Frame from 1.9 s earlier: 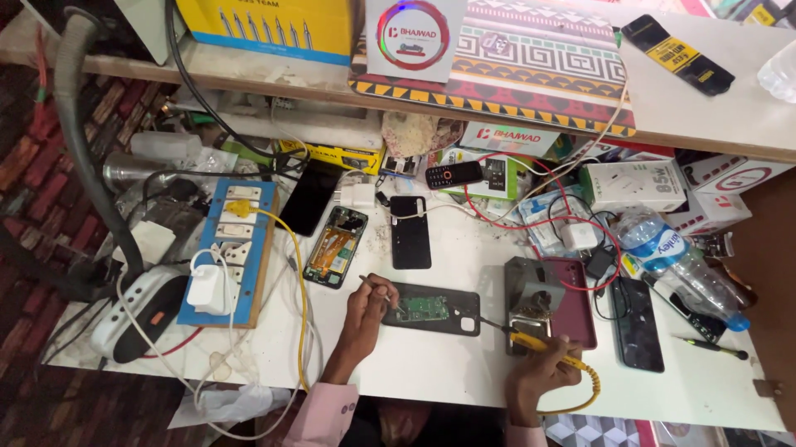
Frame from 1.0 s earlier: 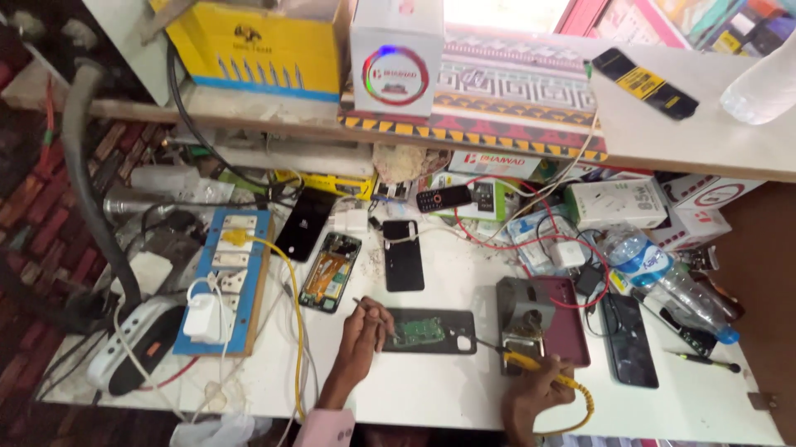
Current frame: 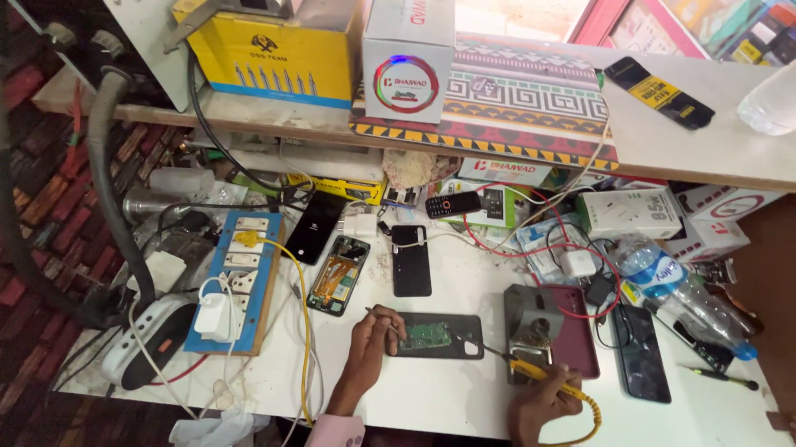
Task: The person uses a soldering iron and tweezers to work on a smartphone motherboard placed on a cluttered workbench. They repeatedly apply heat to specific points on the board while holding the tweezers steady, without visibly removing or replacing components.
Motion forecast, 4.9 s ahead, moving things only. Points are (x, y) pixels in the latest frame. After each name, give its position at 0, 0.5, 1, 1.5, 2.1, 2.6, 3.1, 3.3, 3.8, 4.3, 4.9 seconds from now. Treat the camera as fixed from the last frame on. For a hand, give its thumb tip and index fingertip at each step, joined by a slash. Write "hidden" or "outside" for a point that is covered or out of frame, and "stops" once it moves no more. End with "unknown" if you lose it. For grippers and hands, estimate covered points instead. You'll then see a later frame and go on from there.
right hand: (563, 365)/(544, 377) (562, 362)/(542, 375) (566, 366)/(546, 380) (568, 368)/(551, 382) (561, 364)/(547, 372) (567, 365)/(551, 372) (570, 363)/(555, 371) (570, 362)/(554, 369) (572, 364)/(560, 370) stops

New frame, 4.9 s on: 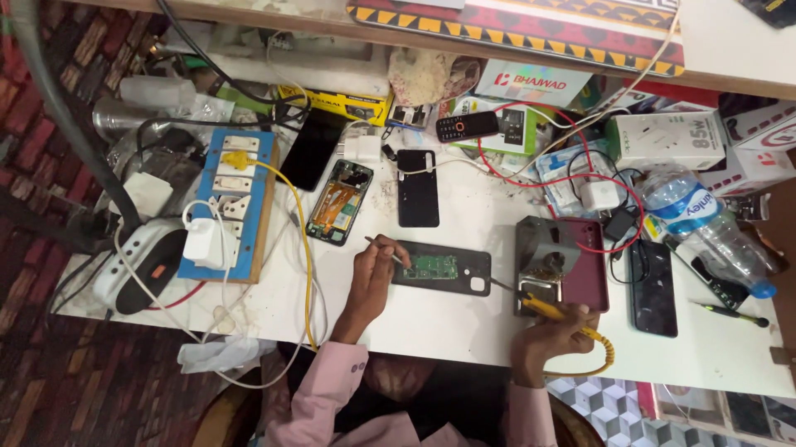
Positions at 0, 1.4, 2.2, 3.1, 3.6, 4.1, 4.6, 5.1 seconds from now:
metal tweezers: (387, 252) (388, 252) (386, 249) (382, 248) (379, 247) (379, 254) (376, 243) (404, 260)
dark gray phone back cover: (442, 268) (442, 268) (442, 268) (441, 263) (435, 283) (437, 271) (438, 277) (440, 277)
left hand: (389, 246)/(400, 258) (390, 246)/(404, 258) (389, 245)/(402, 255) (382, 239)/(395, 248) (372, 231)/(390, 242) (374, 242)/(392, 253) (377, 233)/(397, 245) (412, 275)/(402, 246)
right hand: (585, 305)/(566, 312) (586, 298)/(561, 303) (590, 302)/(567, 307) (571, 299)/(549, 308) (584, 306)/(555, 313) stops

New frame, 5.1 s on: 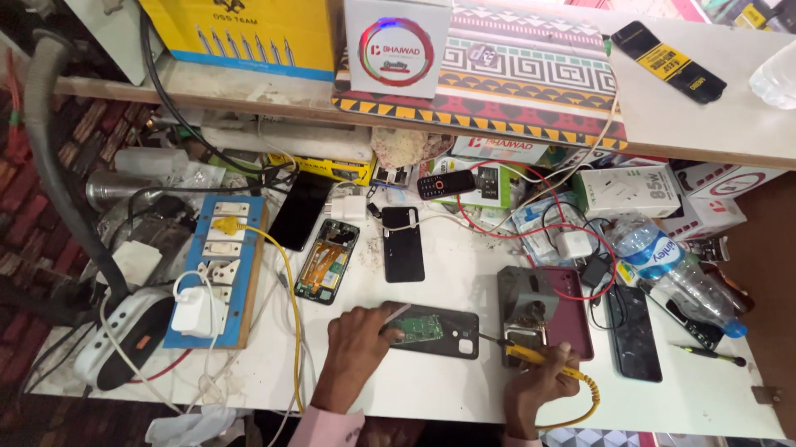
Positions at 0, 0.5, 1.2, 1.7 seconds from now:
metal tweezers: (394, 315) (398, 315) (381, 305) (400, 325)
left hand: (403, 330)/(392, 302) (403, 339)/(392, 324) (367, 273)/(388, 273) (402, 342)/(389, 329)

